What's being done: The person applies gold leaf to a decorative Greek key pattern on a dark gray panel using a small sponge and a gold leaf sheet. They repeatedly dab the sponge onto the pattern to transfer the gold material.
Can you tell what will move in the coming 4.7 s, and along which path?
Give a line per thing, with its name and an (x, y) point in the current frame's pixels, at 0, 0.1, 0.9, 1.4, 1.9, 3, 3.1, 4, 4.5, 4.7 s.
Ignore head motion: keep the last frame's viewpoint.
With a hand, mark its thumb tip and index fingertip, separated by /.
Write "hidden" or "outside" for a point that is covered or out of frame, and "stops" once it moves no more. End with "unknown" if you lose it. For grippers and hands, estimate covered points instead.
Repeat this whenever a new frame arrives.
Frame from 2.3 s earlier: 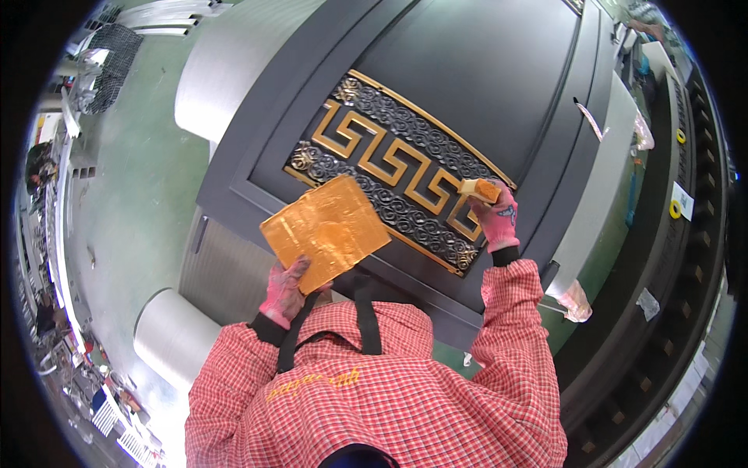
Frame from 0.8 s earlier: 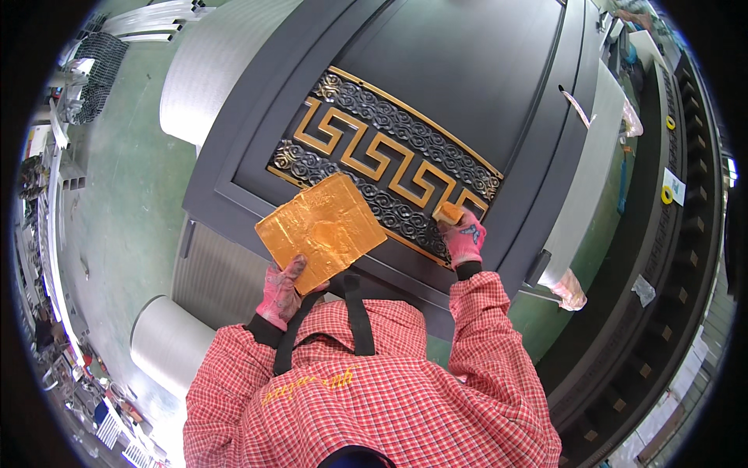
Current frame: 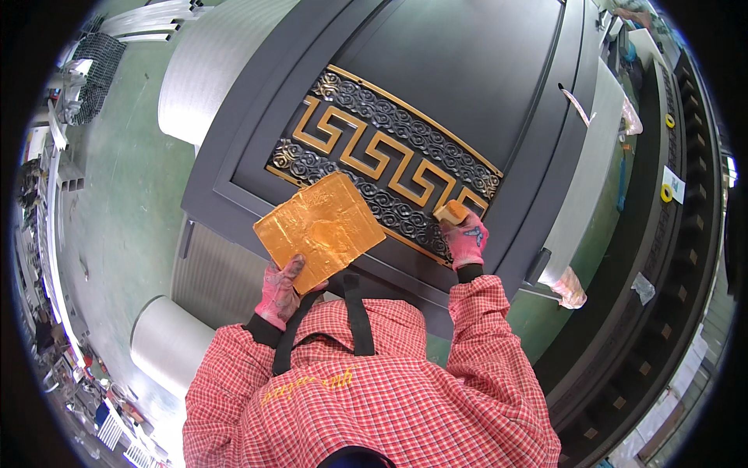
square gold-coated cardboard sheet: (319, 229) (320, 229) (315, 232) (323, 231) (347, 221) (342, 196) (344, 196) (342, 194) (332, 193) (332, 193)
small gold-stained sponge: (452, 212) (454, 208) (459, 209) (448, 214) (430, 239) (450, 228) (464, 237) (469, 220) (455, 189) (459, 186)
left hand: (298, 256)/(302, 247) (297, 256)/(302, 246) (294, 258)/(296, 246) (301, 256)/(305, 245) (320, 239)/(323, 227) (315, 208)/(316, 196) (319, 208)/(318, 196) (317, 206)/(317, 195) (308, 207)/(308, 198) (308, 208)/(309, 199)
right hand: (444, 219)/(456, 207) (445, 214)/(457, 204) (451, 213)/(462, 204) (441, 221)/(452, 208) (412, 241)/(434, 229) (448, 230)/(457, 230) (454, 237)/(464, 237) (461, 215)/(470, 219) (453, 193)/(466, 184) (454, 192)/(466, 181)

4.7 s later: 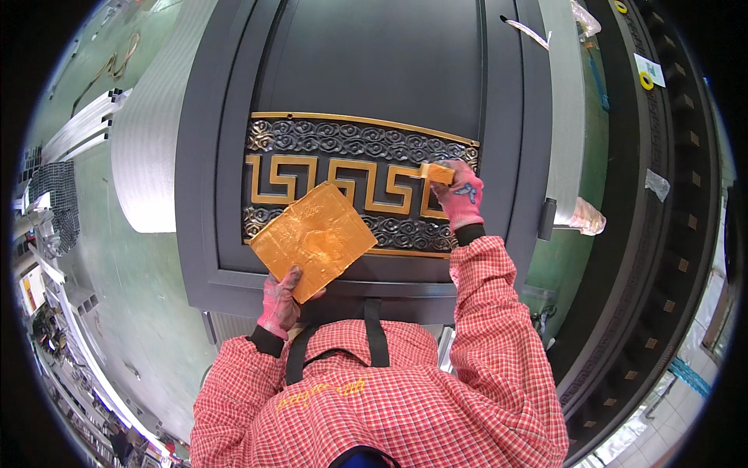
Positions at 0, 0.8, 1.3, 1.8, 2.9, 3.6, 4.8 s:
square gold-coated cardboard sheet: (313, 240) (305, 248) (305, 250) (306, 252) (239, 294) (247, 298) (183, 283)
small gold-stained sponge: (437, 173) (401, 174) (415, 168) (439, 173) (336, 313) (278, 322) (313, 213)
left hand: (297, 267)/(296, 254) (291, 275)/(289, 261) (291, 277)/(291, 264) (291, 280)/(291, 267) (223, 322)/(231, 297) (239, 330)/(242, 308) (174, 311)/(179, 295)
right hand: (434, 181)/(442, 165) (409, 177)/(408, 159) (416, 171)/(410, 156) (443, 177)/(434, 161) (327, 321)/(337, 308) (284, 323)/(274, 310) (308, 222)/(313, 206)

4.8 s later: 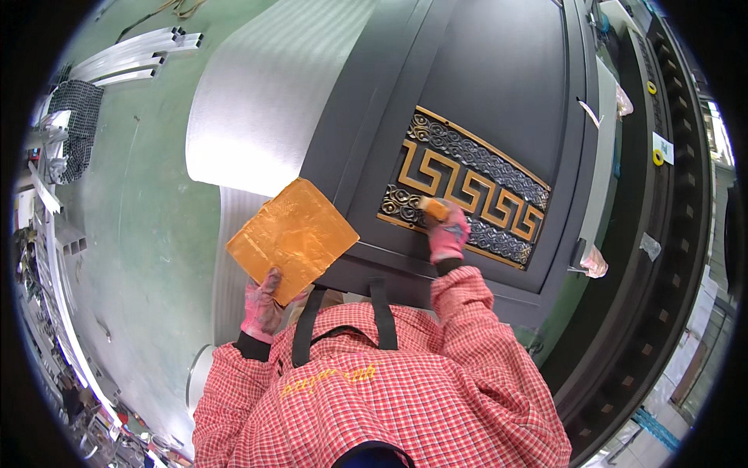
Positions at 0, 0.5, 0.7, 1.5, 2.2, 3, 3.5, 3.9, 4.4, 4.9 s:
square gold-coated cardboard sheet: (292, 241) (306, 238) (299, 240) (315, 235) (320, 238) (373, 235) (400, 244) (365, 242) (353, 244) (352, 245)
small gold-stained sponge: (434, 208) (408, 214) (449, 228) (413, 207) (472, 239) (503, 239) (459, 251) (498, 241) (494, 234) (485, 231)
left hand: (274, 270)/(274, 255) (286, 268)/(286, 251) (282, 269)/(279, 253) (295, 263)/(294, 248) (302, 266)/(297, 247) (352, 262)/(349, 247) (385, 269)/(380, 253) (347, 270)/(342, 255) (338, 273)/(329, 256) (337, 274)/(330, 259)
right hand: (427, 215)/(436, 203) (406, 221)/(415, 207) (446, 233)/(453, 221) (407, 211)/(418, 200) (456, 241)/(466, 233) (498, 243)/(498, 229) (449, 260)/(462, 242) (490, 244)/(498, 236) (487, 237)/(493, 230) (480, 235)/(487, 228)

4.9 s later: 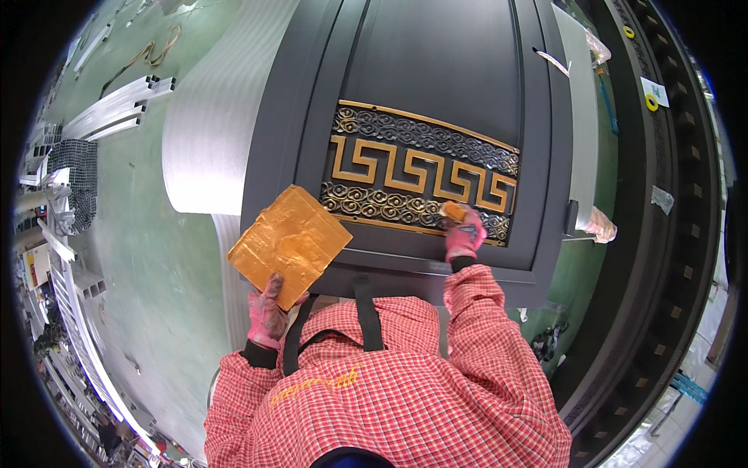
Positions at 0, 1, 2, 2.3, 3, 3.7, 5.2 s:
square gold-coated cardboard sheet: (290, 246) (312, 241) (326, 245) (327, 244) (334, 245) (342, 243) (354, 242)
small gold-stained sponge: (452, 211) (471, 218) (486, 218) (455, 214) (477, 218) (444, 225) (378, 250)
left hand: (276, 274)/(275, 262) (296, 271)/(295, 257) (312, 273)/(304, 257) (315, 275)/(307, 259) (321, 274)/(313, 261) (328, 275)/(320, 260) (345, 273)/(335, 257)
right hand: (447, 217)/(453, 207) (458, 224)/(470, 214) (478, 220)/(484, 215) (454, 217)/(464, 213) (478, 219)/(483, 217) (443, 230)/(450, 218) (375, 262)/(380, 240)

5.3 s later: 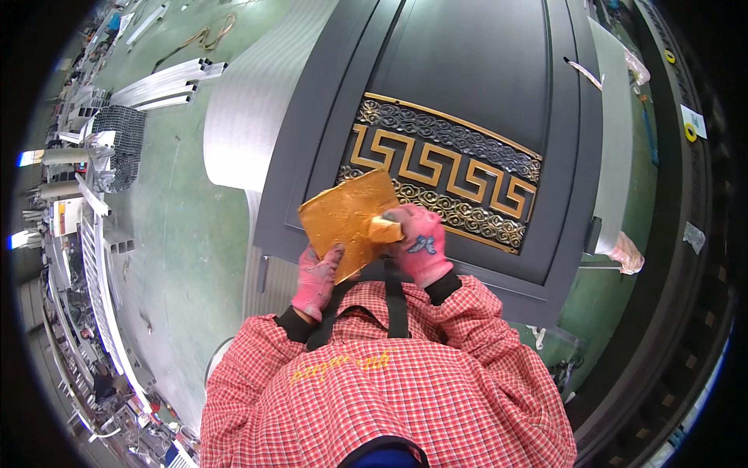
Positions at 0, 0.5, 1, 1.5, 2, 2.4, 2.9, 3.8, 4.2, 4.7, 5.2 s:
square gold-coated cardboard sheet: (352, 222) (316, 221) (317, 222) (319, 219) (316, 218) (318, 219) (322, 219) (299, 228) (290, 228) (287, 226) (281, 227)
small gold-stained sponge: (386, 230) (477, 218) (456, 220) (441, 209) (456, 208) (464, 225) (448, 225) (455, 220) (427, 204) (400, 190) (370, 179)
left hand: (339, 246)/(333, 234) (302, 244)/(298, 231) (300, 247)/(296, 233) (302, 242)/(301, 231) (299, 242)/(295, 228) (299, 241)/(295, 229) (303, 243)/(299, 229) (284, 251)/(281, 240) (277, 252)/(276, 241) (273, 248)/(272, 238) (267, 249)/(268, 241)
right hand: (382, 235)/(389, 218) (470, 220)/(479, 211) (456, 224)/(461, 213) (439, 215)/(448, 203) (450, 212)/(463, 207) (467, 232)/(476, 221) (450, 232)/(455, 217) (455, 226)/(458, 212) (425, 207)/(430, 196) (400, 197)/(406, 182) (372, 186)/(379, 175)

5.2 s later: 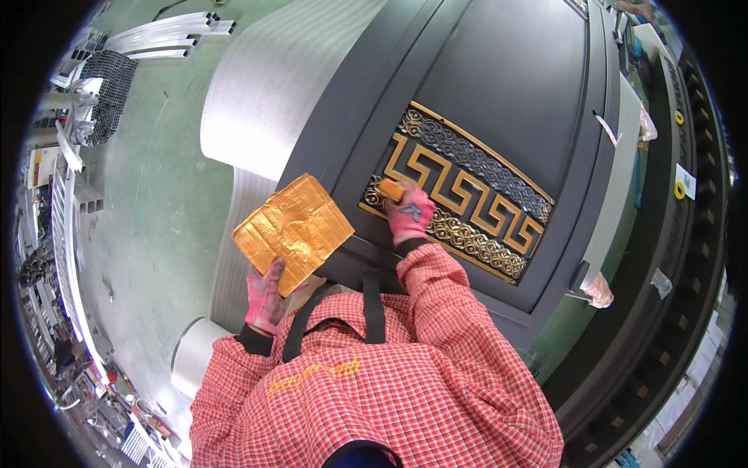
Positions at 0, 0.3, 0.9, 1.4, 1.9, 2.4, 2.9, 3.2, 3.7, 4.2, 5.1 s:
square gold-coated cardboard sheet: (293, 233) (288, 234) (288, 235) (288, 237) (293, 239) (302, 245) (385, 291) (501, 391) (542, 459) (577, 430) (608, 327)
small gold-stained sponge: (392, 190) (419, 206) (391, 187) (390, 201) (420, 218) (465, 240) (551, 394) (523, 444) hidden hidden hidden
left hand: (278, 258)/(275, 245) (273, 258)/(271, 247) (274, 261)/(270, 249) (276, 261)/(273, 249) (276, 267)/(272, 252) (287, 272)/(280, 255) (353, 314)/(350, 286) (476, 415)/(476, 386) (542, 463)/(535, 454) (581, 426)/(575, 422) (609, 333)/(603, 327)
right hand: (392, 198)/(402, 187) (413, 213)/(424, 204) (389, 194)/(396, 180) (391, 208)/(397, 194) (416, 222)/(422, 212) (463, 248)/(470, 234) (549, 397)/(549, 388) (516, 443)/(520, 441) (529, 452)/(537, 448) (566, 429)/(567, 420) (583, 339)/(585, 338)

